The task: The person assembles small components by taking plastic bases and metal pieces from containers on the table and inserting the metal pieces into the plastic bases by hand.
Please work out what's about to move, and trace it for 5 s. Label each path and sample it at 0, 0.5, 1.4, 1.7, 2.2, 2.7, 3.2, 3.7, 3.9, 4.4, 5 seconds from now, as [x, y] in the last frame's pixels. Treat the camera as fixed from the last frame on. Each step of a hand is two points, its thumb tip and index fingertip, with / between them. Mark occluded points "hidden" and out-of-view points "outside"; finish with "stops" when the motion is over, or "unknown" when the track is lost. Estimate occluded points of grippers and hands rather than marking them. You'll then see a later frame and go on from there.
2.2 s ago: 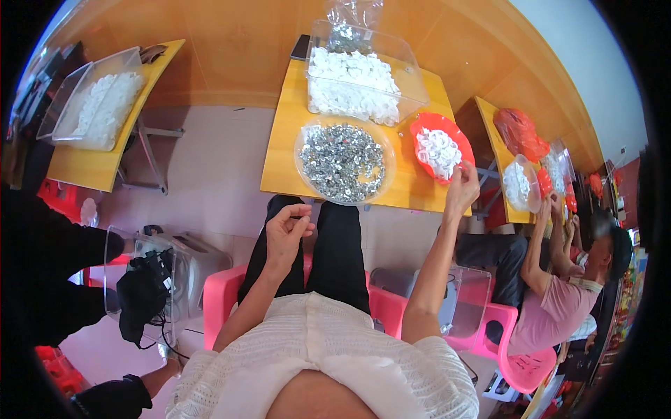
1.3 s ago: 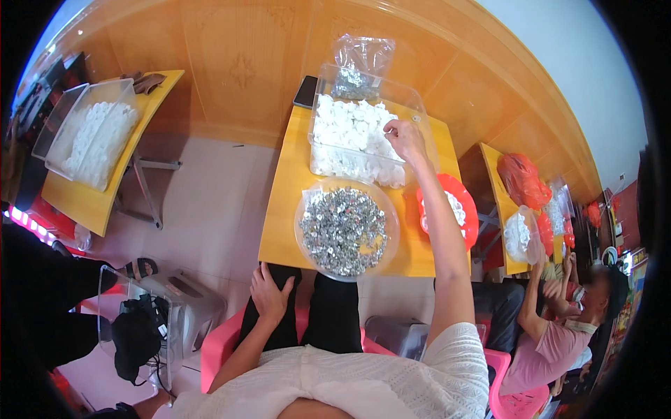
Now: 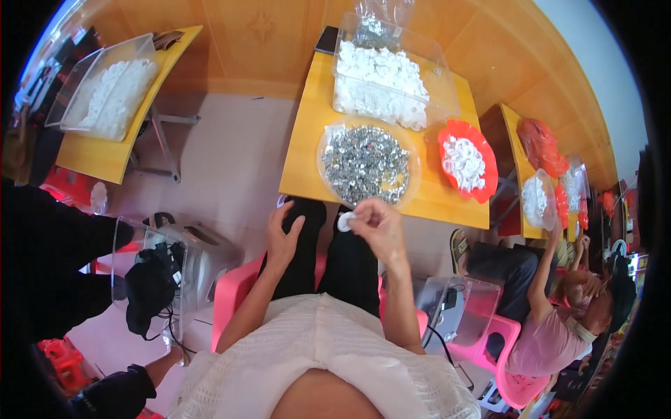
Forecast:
round white plastic base: [346, 221] [331, 241] [342, 230] [344, 230] [341, 230] [348, 233] [349, 233] [353, 232] stops
small silver metal piece: hidden hidden [385, 177] [381, 172] [374, 179] [368, 211] [357, 237] [353, 237] [352, 238] hidden hidden
left hand: [303, 219]/[293, 205] [323, 241]/[332, 229] [327, 227]/[341, 216] [331, 227]/[342, 216] [327, 226]/[339, 216] [335, 228]/[348, 218] [334, 231]/[347, 219] [340, 231]/[351, 219] [339, 231]/[350, 218] [341, 234]/[350, 219] [348, 242]/[356, 227]
right hand: [349, 220]/[356, 212] [356, 228]/[357, 224] [393, 176]/[391, 178] [399, 167]/[395, 170] [394, 167]/[391, 163] [379, 208]/[379, 202] [362, 239]/[365, 233] [358, 243]/[360, 237] [357, 244]/[359, 237] [358, 238]/[360, 234] [353, 235]/[365, 224]

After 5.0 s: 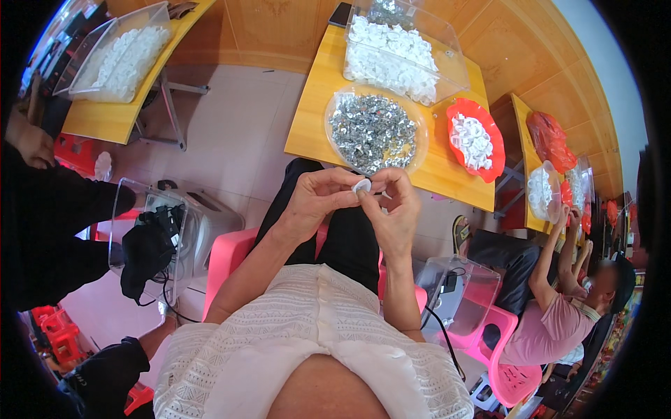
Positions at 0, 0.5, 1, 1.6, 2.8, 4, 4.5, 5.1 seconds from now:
round white plastic base: [362, 188] [360, 188] [357, 187] [358, 189] [344, 189] hidden hidden hidden
round white plastic base: hidden hidden hidden hidden hidden hidden [391, 44] [409, 62]
left hand: [354, 197]/[363, 182] [348, 190]/[358, 178] [349, 193]/[357, 181] [345, 183]/[356, 175] [342, 188]/[347, 178] [323, 190]/[299, 170] stops
right hand: [359, 191]/[372, 180] [359, 192]/[370, 179] [355, 189]/[366, 180] [367, 188]/[368, 182] [355, 190]/[357, 186] [423, 51]/[423, 48] [398, 51]/[393, 46] [418, 60]/[407, 53]

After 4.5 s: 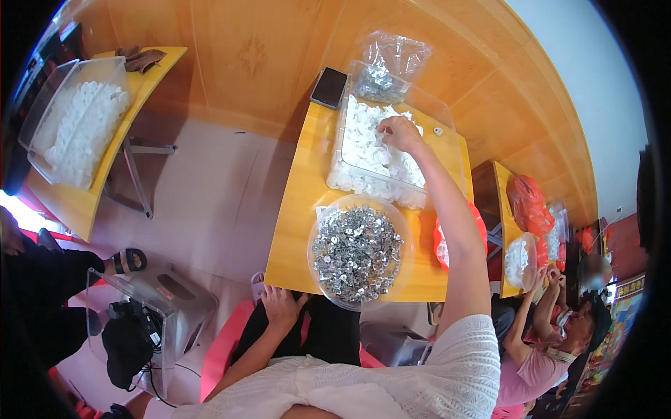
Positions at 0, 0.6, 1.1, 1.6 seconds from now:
round white plastic base: [381, 130] [415, 209] [354, 318] [343, 337]
left hand: [307, 293]/[284, 273] [305, 292]/[279, 273] [288, 300]/[290, 293] [333, 335]/[334, 329]
right hand: [388, 139]/[383, 132] [426, 209]/[414, 195] [368, 317]/[356, 301] [356, 334]/[350, 325]

